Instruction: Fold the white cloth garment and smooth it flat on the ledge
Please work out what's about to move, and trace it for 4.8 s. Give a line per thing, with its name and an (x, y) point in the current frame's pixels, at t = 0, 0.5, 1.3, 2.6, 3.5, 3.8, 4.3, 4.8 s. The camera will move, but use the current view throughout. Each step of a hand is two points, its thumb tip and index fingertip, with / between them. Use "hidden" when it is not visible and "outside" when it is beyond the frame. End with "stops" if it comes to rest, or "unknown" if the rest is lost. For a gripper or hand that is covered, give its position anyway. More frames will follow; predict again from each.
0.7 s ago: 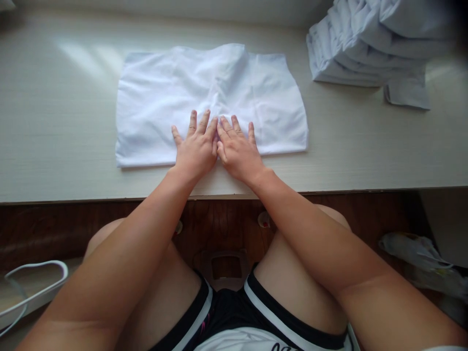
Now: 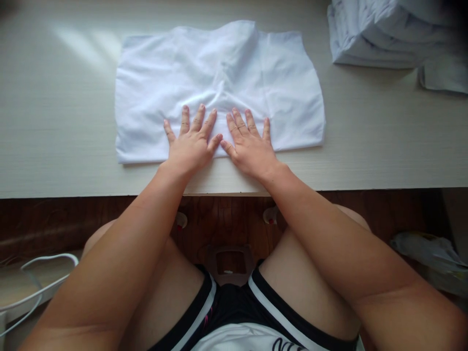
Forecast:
left hand: (221, 135)/(215, 110) (213, 137)/(206, 111) (193, 145)/(182, 118) (171, 143)/(153, 114) (180, 121)/(159, 86) (224, 120)/(226, 84) (224, 121)/(223, 94) (229, 120)/(222, 99)
right hand: (220, 140)/(224, 114) (233, 141)/(238, 114) unknown

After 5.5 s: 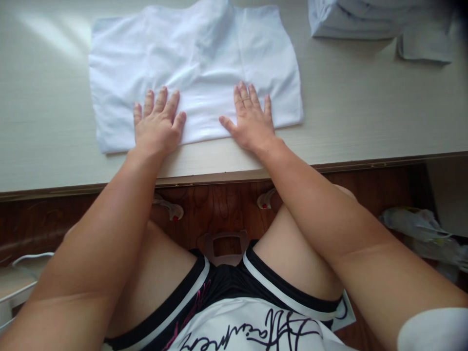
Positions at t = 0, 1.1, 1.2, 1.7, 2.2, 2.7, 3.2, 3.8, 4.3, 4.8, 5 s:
left hand: (189, 114)/(177, 92) (146, 129)/(131, 109) (147, 130)/(131, 109) (146, 129)/(132, 108) (151, 118)/(138, 88) (213, 87)/(202, 70) (212, 75)/(198, 66) (194, 99)/(191, 77) (175, 107)/(164, 88) (149, 119)/(139, 101) (147, 124)/(138, 105)
right hand: (221, 116)/(230, 86) (259, 116)/(274, 100) (260, 118)/(279, 97) (261, 121)/(279, 99) (247, 114)/(259, 85) (195, 101)/(185, 74) (183, 105)/(191, 72) (210, 105)/(207, 76) (235, 109)/(240, 81) (257, 117)/(265, 93) (259, 120)/(270, 95)

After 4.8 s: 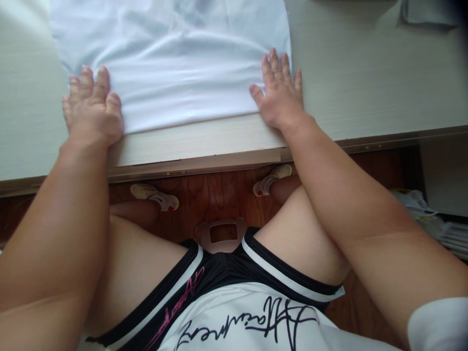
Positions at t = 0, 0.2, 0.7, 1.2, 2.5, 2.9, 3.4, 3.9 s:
white cloth garment: (174, 41) (174, 41) (174, 41) (174, 41) (174, 41) (183, 35) (184, 48) (186, 62)
left hand: (116, 91)/(103, 69) (115, 98)/(102, 74) (116, 103)/(113, 80) (120, 77)/(121, 65) (178, 55)/(177, 16) (143, 67)/(137, 36) (123, 94)/(107, 63) (130, 109)/(120, 83)
right hand: (251, 87)/(260, 58) (253, 91)/(265, 61) (256, 97)/(264, 71) (253, 58)/(258, 59) (192, 56)/(189, 16) (213, 66)/(216, 31) (246, 78)/(253, 46) (257, 85)/(272, 55)

